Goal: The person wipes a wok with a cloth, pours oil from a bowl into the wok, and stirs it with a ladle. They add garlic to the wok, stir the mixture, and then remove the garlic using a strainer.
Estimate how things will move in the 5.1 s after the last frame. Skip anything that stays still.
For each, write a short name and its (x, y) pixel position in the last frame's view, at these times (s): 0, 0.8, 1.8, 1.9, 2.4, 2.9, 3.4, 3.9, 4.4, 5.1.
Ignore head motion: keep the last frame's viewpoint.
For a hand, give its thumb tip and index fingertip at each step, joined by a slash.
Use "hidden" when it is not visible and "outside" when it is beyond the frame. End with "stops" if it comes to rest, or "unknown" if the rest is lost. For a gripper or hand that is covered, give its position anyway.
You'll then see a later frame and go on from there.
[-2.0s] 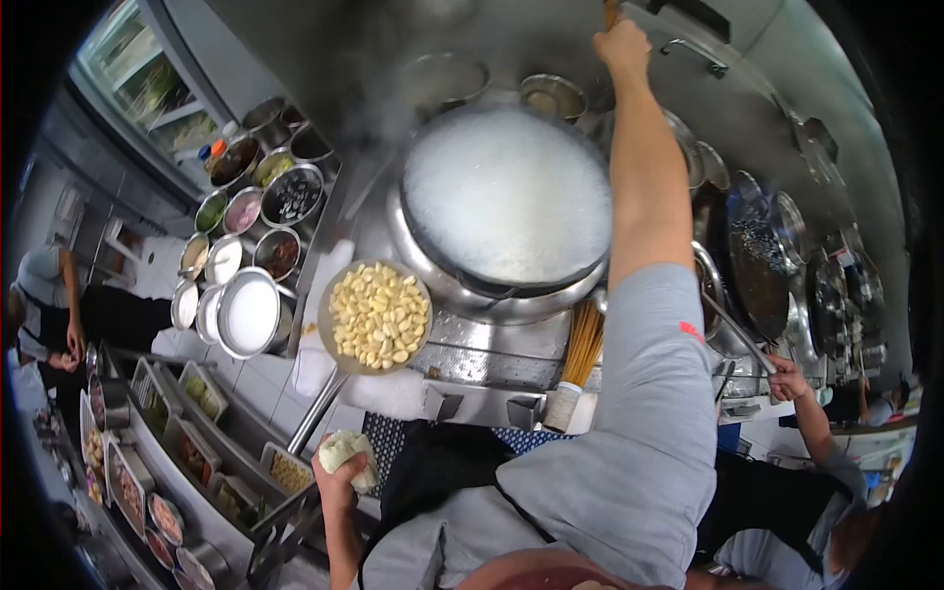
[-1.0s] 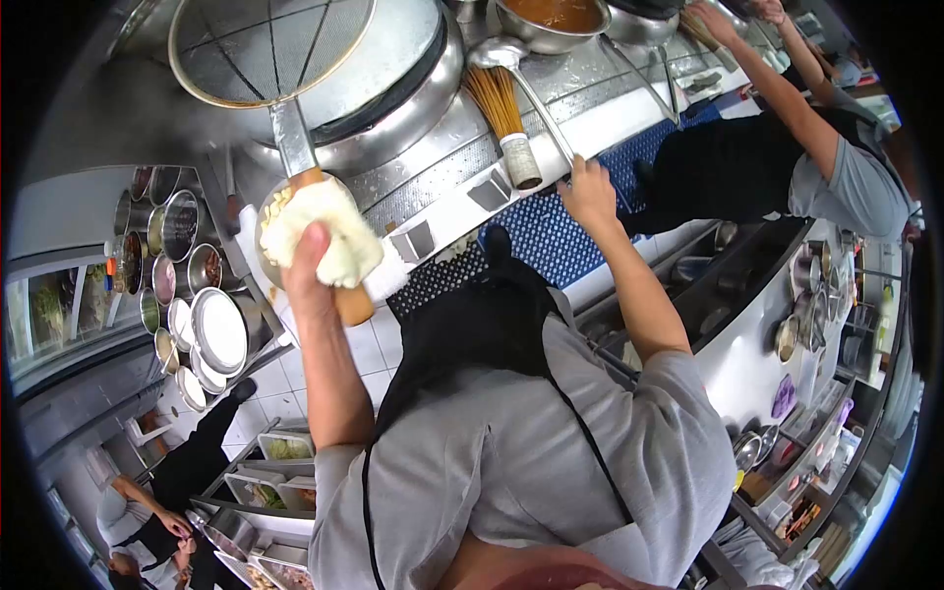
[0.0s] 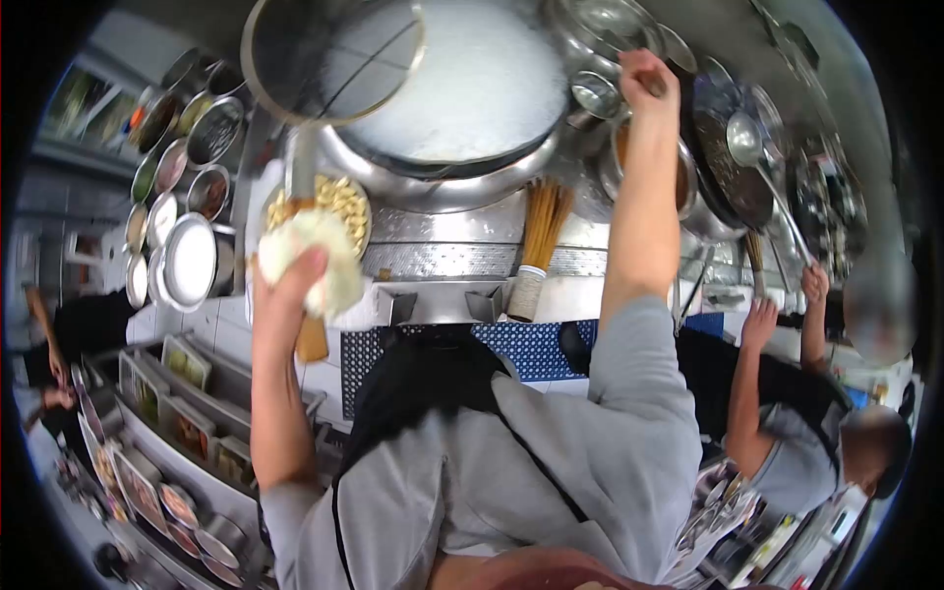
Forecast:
pale yellow cloth: (314, 258) (252, 260) (291, 309) (290, 313) (277, 334) (245, 319) (295, 306) (433, 354) (404, 179) (375, 189)
wire mesh strainer with wooden handle: (330, 62) (291, 62) (324, 67) (317, 70) (295, 99) (247, 161) (259, 186) (490, 188) (619, 232) (565, 291)
long steel ladle: (617, 38) (613, 43) (629, 26) (620, 13) (585, 1) (560, 201) (565, 293) (542, 405) stops
large black wok: (450, 83) (450, 83) (450, 83) (450, 83) (450, 83) (450, 83) (450, 83) (450, 83) (439, 93) (435, 97)
left hand: (317, 252)/(316, 229) (234, 250)/(253, 225) (266, 299)/(279, 270) (265, 302)/(278, 275) (254, 325)/(266, 298) (221, 311)/(239, 279) (280, 306)/(295, 274) (430, 355)/(460, 311) (399, 146)/(415, 158) (370, 160)/(385, 164)
right hand: (647, 54)/(646, 53) (578, 103)/(584, 105) (631, 35)/(634, 35) (637, 15)/(641, 16) outside (536, 296)/(566, 262) (536, 368)/(558, 351) (459, 388)/(466, 357) (532, 402)/(545, 385) (526, 403)/(527, 399)

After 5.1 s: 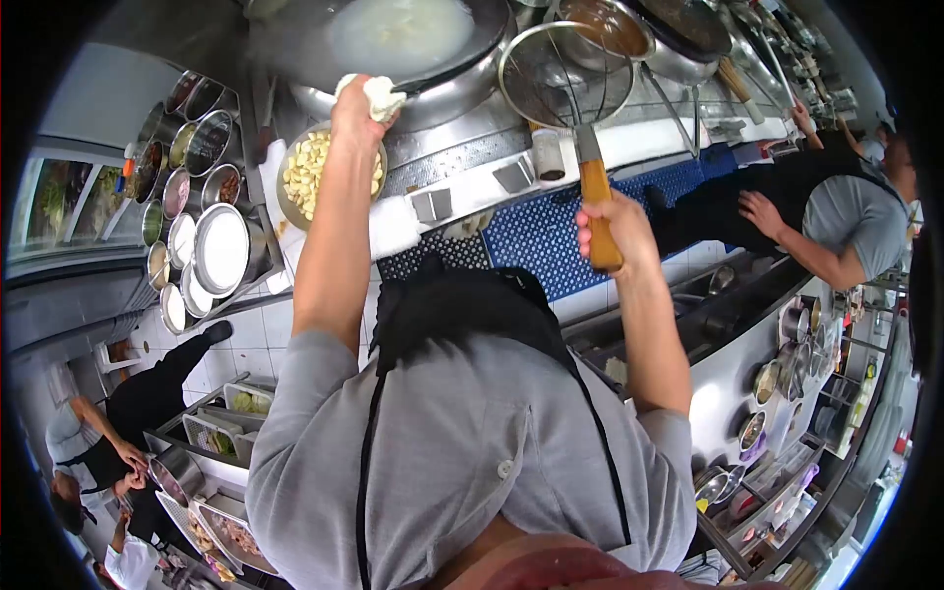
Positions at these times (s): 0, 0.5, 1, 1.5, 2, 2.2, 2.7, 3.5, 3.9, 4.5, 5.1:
pale yellow cloth: (376, 96) (378, 125) (397, 125) (408, 107) (403, 87) (404, 83) (342, 120) (387, 85) (368, 262) (334, 288) (328, 262)
wire mesh strainer with wooden handle: (569, 84) (579, 98) (592, 117) (601, 124) (607, 115) (601, 114) (605, 113) (510, 23) (370, 134) (322, 133) (311, 102)
large black wok: (395, 32) (387, 57) (416, 59) (425, 62) (443, 58) (438, 58) (388, 65) (424, 50) (409, 20) stops
small batch of peeled garlic cloves: (398, 25) (407, 67) (477, 80) (547, 94) (605, 129) (600, 129) (603, 119) (482, 18) (355, 131) hidden hidden
left hand: (364, 74)/(378, 74) (371, 102)/(377, 102) (397, 106)/(390, 109) (410, 86)/(396, 87) (420, 74)/(396, 72) (418, 74)/(395, 71) (343, 104)/(331, 105) (376, 66)/(386, 64) (369, 241)/(363, 237) (337, 272)/(331, 266) (329, 249)/(324, 237)
right hand: (588, 203)/(588, 201) (599, 176)/(597, 182) (600, 175)/(597, 182) (610, 174)/(609, 180) (618, 176)/(616, 183) (616, 180)/(614, 188) (638, 211)/(633, 211) (622, 178)/(597, 150) (508, 204)/(491, 189) (457, 211)/(443, 187) (460, 197)/(447, 178)

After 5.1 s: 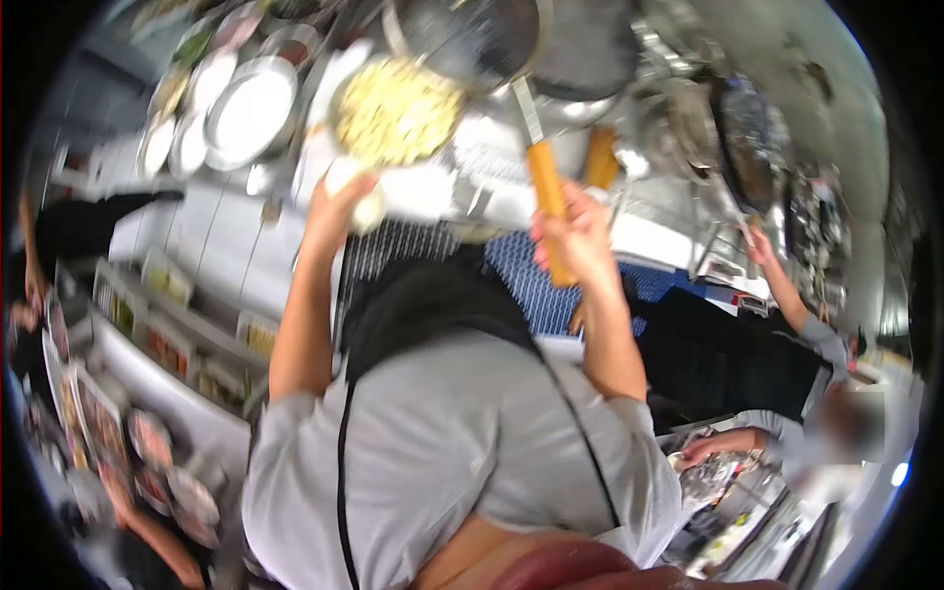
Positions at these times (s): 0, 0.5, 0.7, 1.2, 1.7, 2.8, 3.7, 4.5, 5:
pale yellow cloth: (358, 193) (383, 168) (394, 168) (378, 166) (382, 157) (400, 168) (469, 160) (412, 176) (442, 164)
wire mesh strainer with wooden handle: (476, 41) outside outside outside outside outside (707, 138) stops
long steel ladle: (621, 199) (621, 199) (621, 199) (621, 199) (621, 199) hidden (611, 225) (692, 41) outside
left hand: (371, 181)/(368, 166) (399, 166)/(388, 149) (416, 169)/(395, 150) (393, 167)/(381, 147) (395, 156)/(391, 134) (411, 164)/(406, 137) (483, 161)/(484, 141) (421, 171)/(405, 152) (456, 158)/(440, 145)
right hand: (540, 217)/(536, 193) (725, 9)/outside outside outside (717, 10)/outside (693, 94)/(688, 74) (583, 270)/(589, 266) (685, 48)/(684, 48) outside

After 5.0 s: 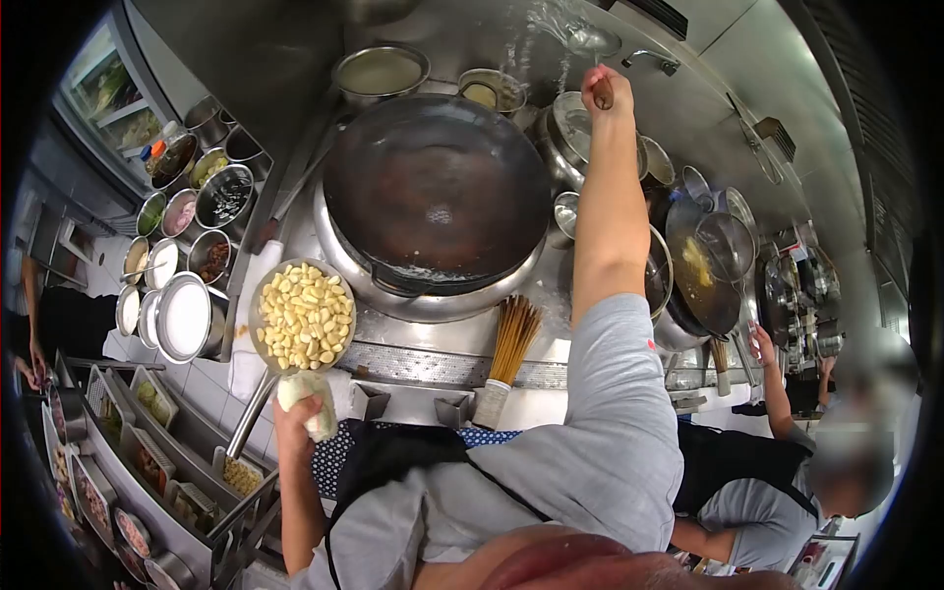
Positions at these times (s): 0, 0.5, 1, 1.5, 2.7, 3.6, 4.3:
pale yellow cloth: (308, 403) (302, 394) (302, 407) (316, 403) (371, 350) (409, 326) (405, 326)
long steel ladle: (594, 62) (625, 136) (620, 167) (600, 193) (616, 172) (490, 328) (532, 388)
left hand: (315, 401)/(310, 380) (307, 393)/(301, 364) (308, 406)/(298, 380) (322, 404)/(319, 371) (388, 361)/(375, 327) (409, 341)/(410, 312) (410, 343)/(411, 314)
right hand: (601, 68)/(602, 73) (621, 152)/(614, 155) (607, 182)/(605, 187) (637, 203)/(607, 185) (599, 183)/(596, 190) (501, 365)/(499, 340) (518, 423)/(542, 408)

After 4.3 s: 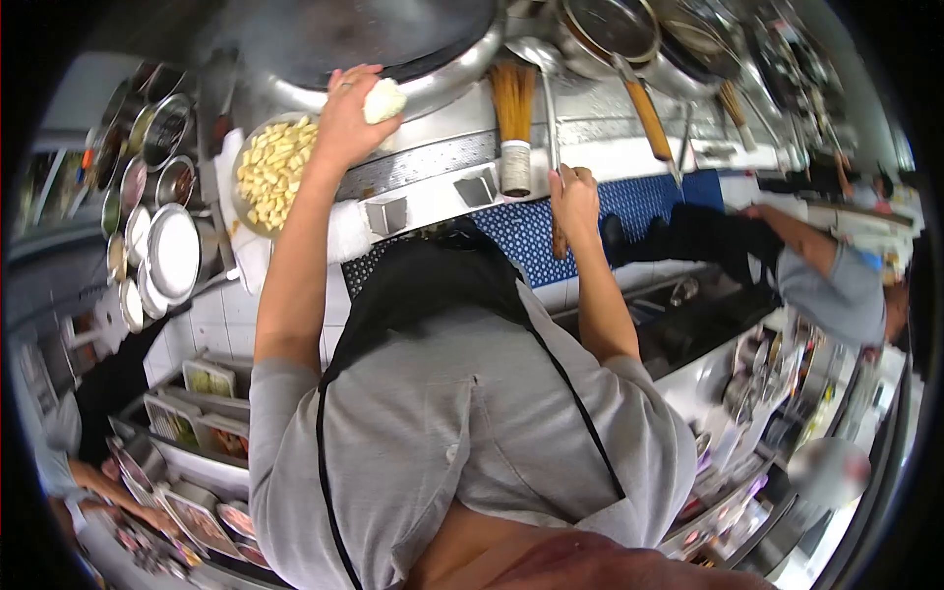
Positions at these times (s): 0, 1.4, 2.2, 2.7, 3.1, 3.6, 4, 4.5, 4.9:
pale yellow cloth: (383, 100) (267, 237) (351, 88) (350, 83) (273, 101) (274, 44) (316, 132) (272, 166) (327, 113)
large black wok: (376, 29) (376, 29) (379, 25) (376, 16) (360, 23) outside outside (320, 17) (390, 5)
bamboo wok brush: (513, 125) (407, 23) (376, 54) outside (511, 14) (371, 38) (386, 45) (380, 52) (515, 132)
left hand: (396, 115)/(385, 87) (269, 228)/(265, 213) (332, 60)/(357, 69) (346, 64)/(349, 66) (278, 80)/(280, 82) (293, 19)/(287, 21) (350, 125)/(316, 105) (288, 151)/(283, 146) (318, 87)/(333, 83)
right hand: (551, 179)/(570, 156) (423, 27)/(411, 8) (411, 64)/(393, 38) (329, 13)/outside (557, 31)/(546, 8) (403, 89)/(420, 51) (425, 126)/(445, 71) (462, 179)/(477, 109) (518, 225)/(544, 191)

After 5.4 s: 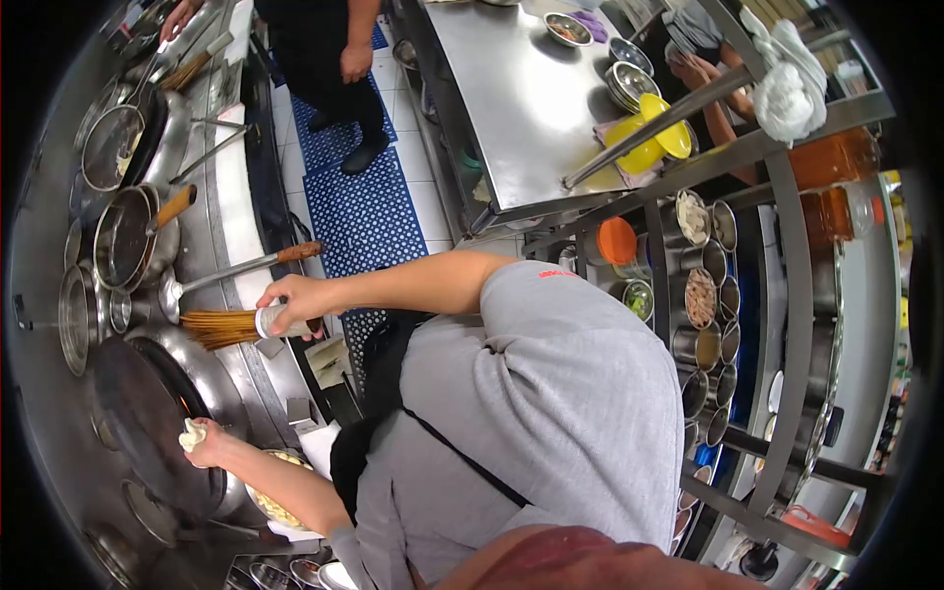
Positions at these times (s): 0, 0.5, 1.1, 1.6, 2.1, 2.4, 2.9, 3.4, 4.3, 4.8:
pale yellow cloth: (192, 435) (306, 361) (409, 245) (251, 370) (182, 428) (184, 425) (188, 422) stops
bamboo wok brush: (242, 326) (394, 224) (447, 181) (236, 295) (81, 433) (121, 451) (153, 451) (175, 470) (110, 368) (204, 344)
left hand: (182, 448)/(178, 434) (290, 360)/(292, 350) (419, 240)/(407, 232) (252, 358)/(235, 350) (190, 422)/(181, 437) (191, 418)/(181, 432) (201, 421)/(188, 433) stops
right hand: (277, 335)/(264, 313) (440, 247)/(419, 249) (494, 206)/(469, 206) (293, 283)/(278, 296) (78, 453)/(59, 456) (135, 445)/(118, 438) (158, 443)/(148, 434) (179, 452)/(168, 444) (127, 369)/(113, 342) (241, 336)/(230, 325)

